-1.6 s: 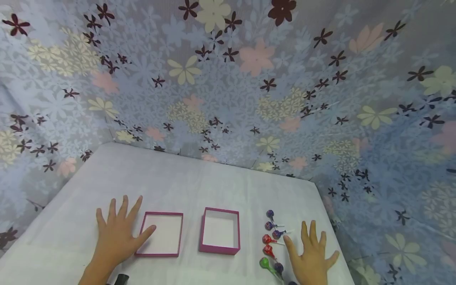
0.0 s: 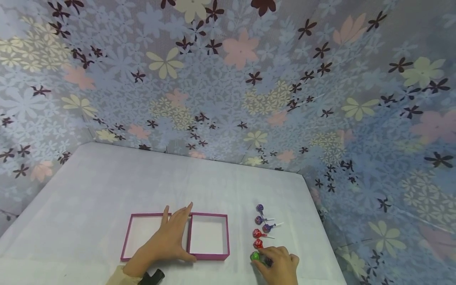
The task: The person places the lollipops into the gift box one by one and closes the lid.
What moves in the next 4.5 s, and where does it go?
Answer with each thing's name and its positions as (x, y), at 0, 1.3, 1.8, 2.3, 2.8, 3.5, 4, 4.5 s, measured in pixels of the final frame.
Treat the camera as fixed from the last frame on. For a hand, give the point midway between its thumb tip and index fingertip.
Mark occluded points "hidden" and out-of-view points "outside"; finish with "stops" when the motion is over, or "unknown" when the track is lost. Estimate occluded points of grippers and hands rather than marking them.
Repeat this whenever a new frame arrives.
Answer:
green lollipop: (256, 256) (245, 242) (239, 233) (224, 233) (216, 236) (203, 240) (198, 243) (197, 246)
left hand: (201, 229) (200, 238) stops
right hand: (261, 256) (249, 240) (242, 232) (227, 232) (219, 235) (206, 239) (202, 243) (201, 245)

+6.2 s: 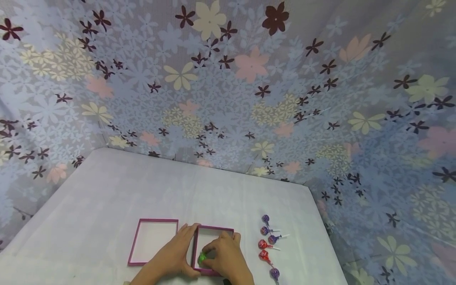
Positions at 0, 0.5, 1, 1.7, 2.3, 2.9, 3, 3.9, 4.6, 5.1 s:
right hand: (207, 256) (218, 239) (242, 233) (268, 248) (293, 268) (298, 276) (300, 277) outside unknown

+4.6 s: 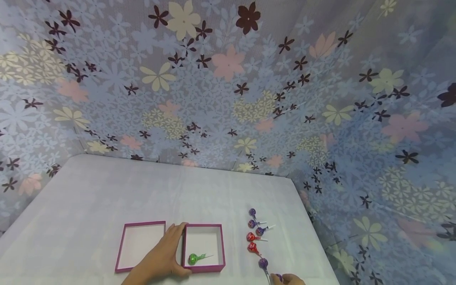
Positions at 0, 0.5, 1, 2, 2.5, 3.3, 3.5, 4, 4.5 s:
purple lollipop: hidden hidden hidden (258, 246) (246, 239) (228, 233) (222, 234) (208, 235) (200, 238)

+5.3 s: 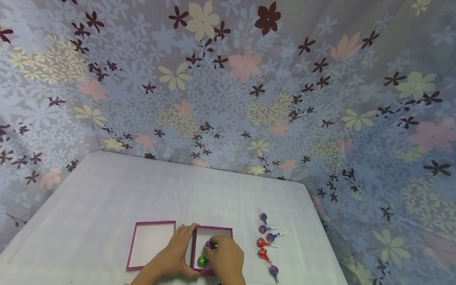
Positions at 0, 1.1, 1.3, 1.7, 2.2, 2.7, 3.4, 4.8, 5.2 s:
right hand: (213, 243) (212, 245) (212, 245) (211, 245) (211, 244) (213, 242) (232, 237) (280, 262) (280, 265)

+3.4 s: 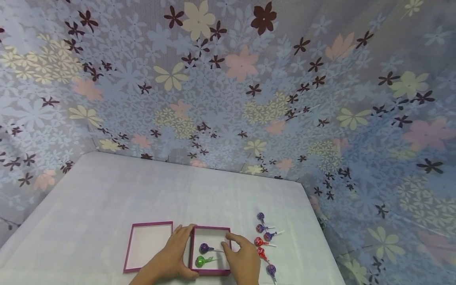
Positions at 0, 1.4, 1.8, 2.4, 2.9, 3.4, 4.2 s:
purple lollipop: (271, 269) hidden hidden (272, 268) (270, 266) (267, 261) (232, 234)
right hand: (230, 237) (277, 261) (278, 264) (277, 269) (275, 269) (269, 262) (235, 233)

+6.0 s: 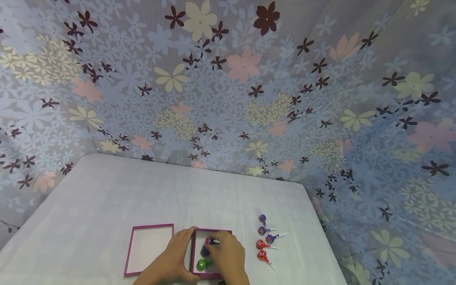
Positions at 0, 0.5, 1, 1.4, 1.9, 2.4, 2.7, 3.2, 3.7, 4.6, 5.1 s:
right hand: (213, 240) (212, 242) (211, 244) (211, 245) (210, 246) (210, 245) (210, 244) (226, 236) (238, 237) (264, 248) (268, 252)

